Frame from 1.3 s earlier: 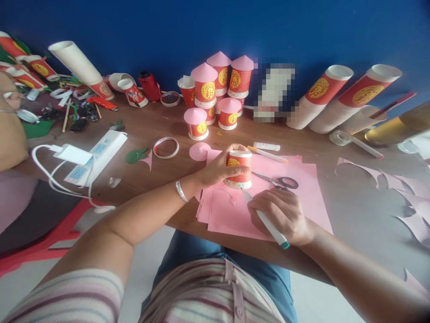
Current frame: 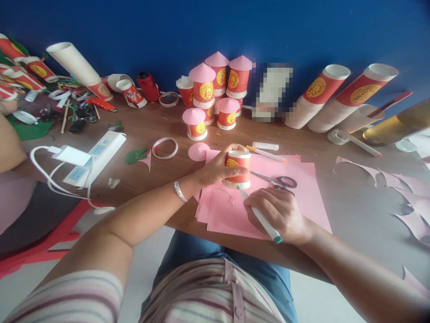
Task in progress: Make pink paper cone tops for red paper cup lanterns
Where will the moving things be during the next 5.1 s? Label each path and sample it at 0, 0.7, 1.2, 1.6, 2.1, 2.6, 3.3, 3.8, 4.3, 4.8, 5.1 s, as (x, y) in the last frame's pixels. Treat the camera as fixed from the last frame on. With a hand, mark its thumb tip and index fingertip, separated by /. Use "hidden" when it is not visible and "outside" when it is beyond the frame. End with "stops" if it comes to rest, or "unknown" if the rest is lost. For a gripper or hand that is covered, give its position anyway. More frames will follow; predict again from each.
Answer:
white marker with green end: (260, 216) (262, 218) (262, 218) (262, 213) (257, 211) (259, 214) (273, 197) (268, 202) (258, 202) (266, 199) (271, 196)
left hand: (249, 171)/(245, 154) (240, 161)/(242, 147) (243, 162)/(245, 146) (235, 156)/(245, 148) (235, 159)/(246, 145) (241, 167)/(249, 155) (250, 180)/(250, 168) (254, 181)/(248, 164) (256, 186)/(251, 163) (252, 179)/(248, 167) (254, 181)/(252, 169)
right hand: (251, 201)/(247, 206) (252, 202)/(248, 207) (251, 204)/(247, 208) (253, 200)/(248, 203) (250, 200)/(244, 203) (248, 203)/(244, 204) (259, 188)/(258, 186) (255, 192)/(253, 188) (253, 193)/(245, 190) (261, 189)/(253, 186) (267, 186)/(258, 182)

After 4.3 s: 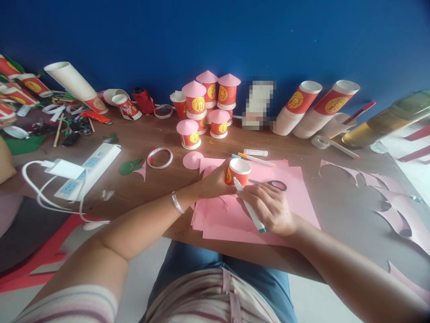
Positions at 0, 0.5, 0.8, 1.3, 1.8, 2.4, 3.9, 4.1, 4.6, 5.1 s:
white marker with green end: (249, 206) (257, 203) (262, 199) (260, 203) (262, 206) (249, 205) (258, 203) stops
left hand: (248, 191)/(243, 169) (244, 185)/(240, 173) (245, 186)/(243, 174) (243, 185)/(241, 174) (243, 187)/(242, 176) (245, 193)/(240, 171) (242, 187)/(240, 177) stops
right hand: (245, 197)/(237, 195) (252, 193)/(245, 191) (257, 190)/(248, 187) (253, 194)/(247, 193) (253, 195)/(246, 194) (248, 197)/(235, 191) (256, 195)/(245, 192) stops

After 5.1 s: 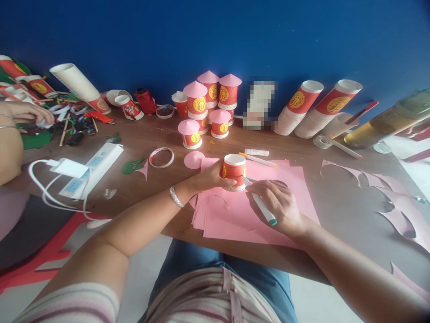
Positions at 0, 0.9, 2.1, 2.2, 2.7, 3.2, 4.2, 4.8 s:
white marker with green end: (260, 203) (255, 205) (249, 206) (249, 206) (252, 206) (256, 204) (260, 200) (259, 211)
right hand: (255, 194)/(245, 190) (253, 198)/(239, 191) (248, 199)/(239, 194) (249, 199)/(237, 193) (253, 199)/(239, 193) (260, 197)/(245, 190) (259, 193)/(248, 188) (251, 199)/(244, 198)

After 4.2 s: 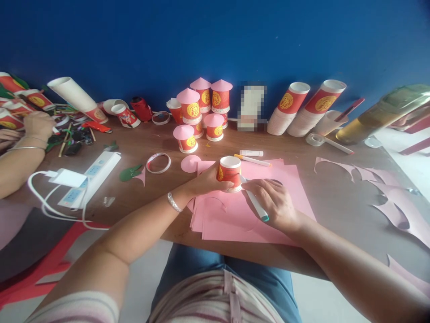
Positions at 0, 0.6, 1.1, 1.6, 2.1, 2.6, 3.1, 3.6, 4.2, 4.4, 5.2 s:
white marker with green end: (254, 199) (253, 210) (250, 214) (250, 211) (249, 209) (251, 207) (245, 206) (247, 206) (250, 204) (252, 203) (255, 201)
left hand: (239, 186)/(238, 177) (238, 180)/(230, 167) (238, 189)/(234, 166) (230, 190)/(238, 161) (239, 187)/(233, 172) (241, 192)/(237, 174) (245, 195)/(240, 169) (242, 194)/(239, 173) (240, 190)/(239, 177) stops
right hand: (254, 193)/(242, 189) (246, 199)/(238, 198) (244, 204)/(235, 202) (244, 202)/(238, 200) (242, 200)/(235, 197) (245, 199)/(237, 194) (242, 197)/(235, 195) (245, 197)/(235, 192) (251, 197)/(236, 190) (252, 197)/(237, 189) (253, 196)/(240, 188)

